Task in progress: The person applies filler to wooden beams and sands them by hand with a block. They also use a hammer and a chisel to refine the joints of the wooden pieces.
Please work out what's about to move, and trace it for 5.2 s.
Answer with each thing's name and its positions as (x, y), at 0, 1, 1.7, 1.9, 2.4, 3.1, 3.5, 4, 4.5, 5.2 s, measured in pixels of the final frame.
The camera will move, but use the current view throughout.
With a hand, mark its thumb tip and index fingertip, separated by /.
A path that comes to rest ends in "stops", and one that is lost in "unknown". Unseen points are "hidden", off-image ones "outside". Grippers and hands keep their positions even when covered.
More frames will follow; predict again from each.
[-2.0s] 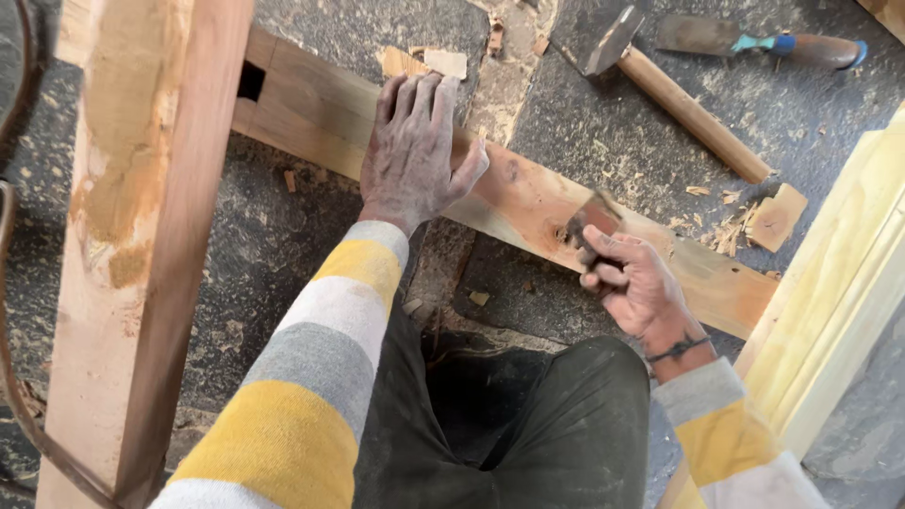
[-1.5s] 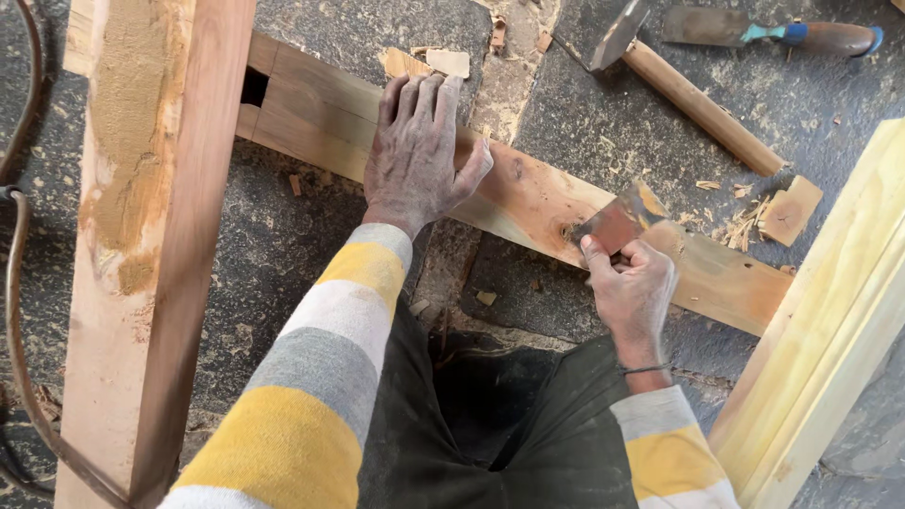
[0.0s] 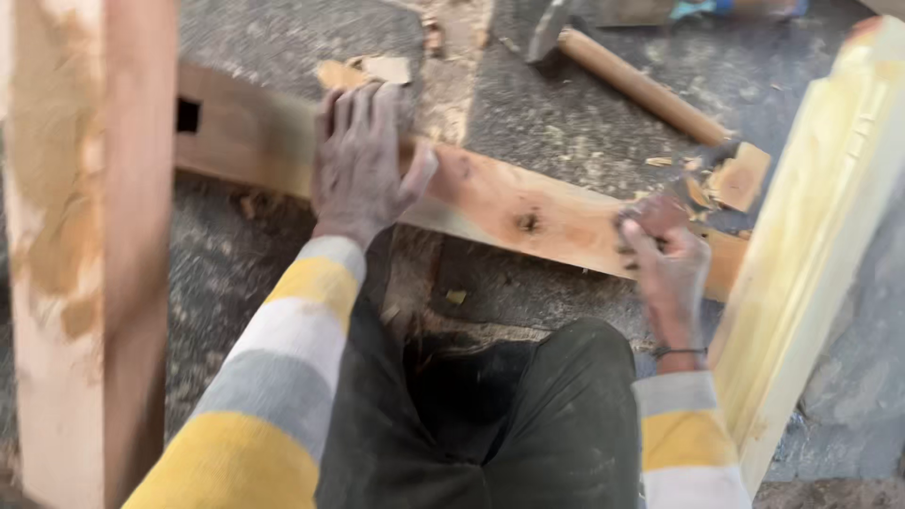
small rusty metal putty scraper: (660, 215) (653, 168) (720, 249) (721, 226) (721, 173) (646, 142) (635, 164) (622, 192) (610, 218) (592, 157)
left hand: (423, 152)/(391, 95) (424, 143)/(392, 84) (409, 122)/(384, 70) (407, 124)/(386, 72) (428, 117)/(404, 66) (405, 82)/(370, 58) (395, 104)/(353, 85) (425, 104)/(391, 83) (433, 105)/(394, 80) (430, 110)/(390, 88)
right hand: (624, 234)/(625, 241) (603, 207)/(604, 211) (667, 241)/(667, 235) (513, 238)/(515, 253) (696, 181)/(690, 192) (629, 156)/(645, 155) (586, 186)/(585, 146) (591, 218)/(579, 177) (617, 229)/(607, 214) (587, 158)/(596, 155)

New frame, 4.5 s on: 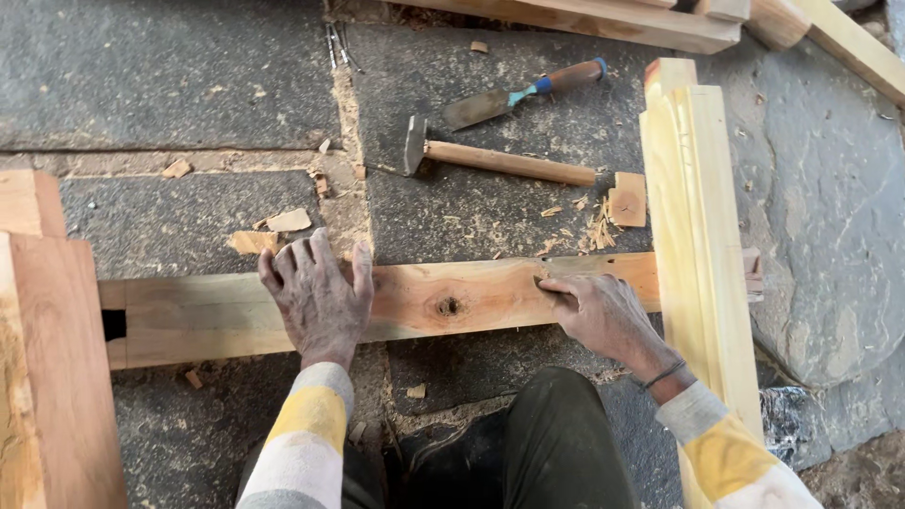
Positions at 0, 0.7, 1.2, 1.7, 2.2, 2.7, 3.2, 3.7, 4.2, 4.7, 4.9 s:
small rusty metal putty scraper: (546, 286) (515, 235) (458, 219) (532, 310) (287, 463) outside outside outside outside outside outside
long pinkish wooden beam with filler patch: (50, 368) (50, 368) (50, 368) (50, 368) (50, 368) outside outside outside outside outside outside
left hand: (360, 246)/(322, 234) (359, 252)/(320, 244) (361, 252)/(321, 244) (369, 271)/(329, 242) outside outside outside outside outside outside outside
right hand: (555, 294)/(543, 282) (510, 238)/(518, 231) (460, 223)/(462, 211) (543, 307)/(548, 302) (300, 466)/(290, 439) outside outside outside outside outside outside

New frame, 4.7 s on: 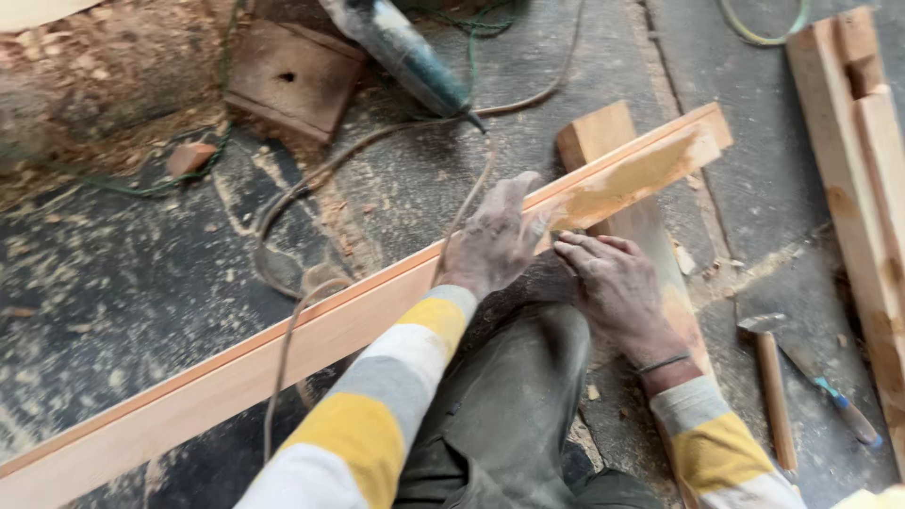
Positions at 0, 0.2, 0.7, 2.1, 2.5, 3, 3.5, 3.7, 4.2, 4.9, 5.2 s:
small rusty metal putty scraper: (563, 243) (574, 257) (600, 289) (744, 476) (734, 479) (723, 503) (713, 480) (745, 499) (733, 506) (733, 441) (829, 379)
long pinkish wooden beam with filler patch: (346, 320) (292, 348) (273, 337) (504, 228) stops
left hand: (546, 214)/(534, 174) (552, 209)/(540, 164) (553, 213)/(555, 185) (688, 324)/(750, 367) (700, 333)/(762, 383) (771, 403)/(789, 436) (774, 400)/(782, 430) (734, 363)/(773, 411) (697, 359)/(741, 410) (755, 370)/(762, 393) (744, 325)/(758, 358)
right hand: (576, 273)/(556, 242) (581, 269)/(567, 246) (624, 295)/(627, 291) (755, 504)/(767, 489) outside/(756, 501) outside outside outside outside (747, 461)/(755, 455) (851, 430)/(829, 409)

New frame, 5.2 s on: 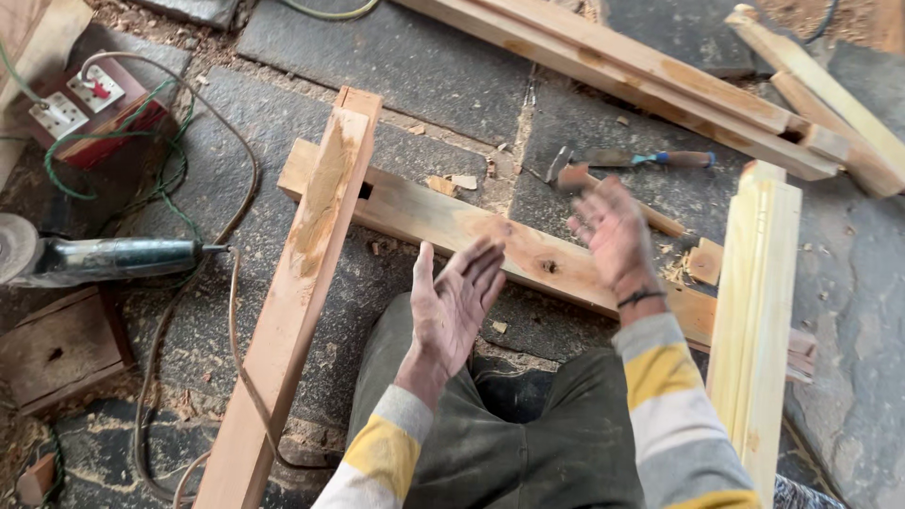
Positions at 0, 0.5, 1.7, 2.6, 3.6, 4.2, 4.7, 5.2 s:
small rusty metal putty scraper: (573, 177) (524, 159) stops
long pinkish wooden beam with filler patch: (286, 332) (286, 332) (286, 332) (286, 332) (319, 358) (329, 361) (327, 367) (285, 465)
left hand: (418, 245)/(482, 235) (420, 225)/(455, 228) (475, 202)/(479, 179) (394, 240)/(428, 206) (293, 297)/(315, 317) (289, 316)/(290, 312) (321, 360)/(304, 385) (292, 429)/(240, 411)
right hand: (604, 196)/(596, 191) (546, 211)/(496, 190) (554, 193)/(491, 188) (462, 207)/(436, 205) (298, 359)/(316, 358) (354, 309)/(344, 312) (369, 298)/(340, 304) (323, 274)/(327, 258)

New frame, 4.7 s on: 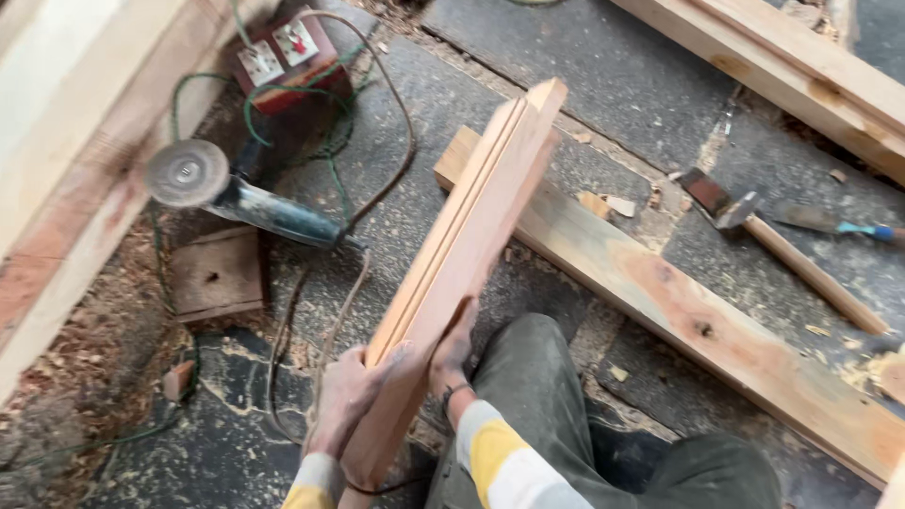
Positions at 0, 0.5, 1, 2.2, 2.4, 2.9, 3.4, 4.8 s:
long pinkish wooden beam with filler patch: (410, 346) (346, 425) outside (271, 461) (289, 452) (447, 234) stops
left hand: (409, 348)/(385, 361) (362, 415)/(325, 377) outside outside outside (496, 363)/(455, 318) outside/(834, 507) (553, 219)/(528, 167)
right hand: (473, 298)/(442, 290) (439, 264)/(448, 247) outside (310, 484)/(256, 461) (327, 438)/(256, 426) (640, 425)/(650, 397) outside (877, 320)/(889, 343)

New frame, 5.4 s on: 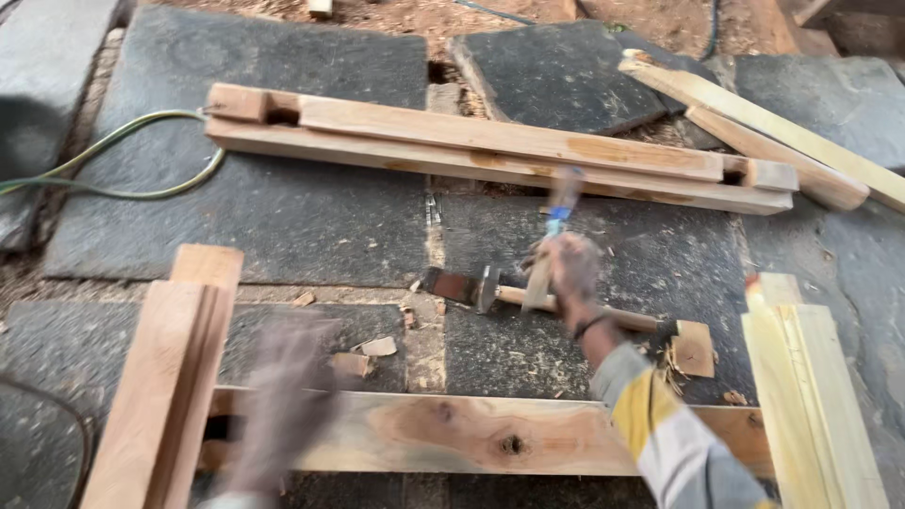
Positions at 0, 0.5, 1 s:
chisel with blue-banded wooden handle: (553, 236) (505, 248) (536, 230)
left hand: (346, 368)/(317, 323) (493, 255)/(489, 273) (519, 253)/(517, 269)
right hand: (544, 244)/(538, 250) (650, 193)/(641, 207) (656, 120)/(668, 109)

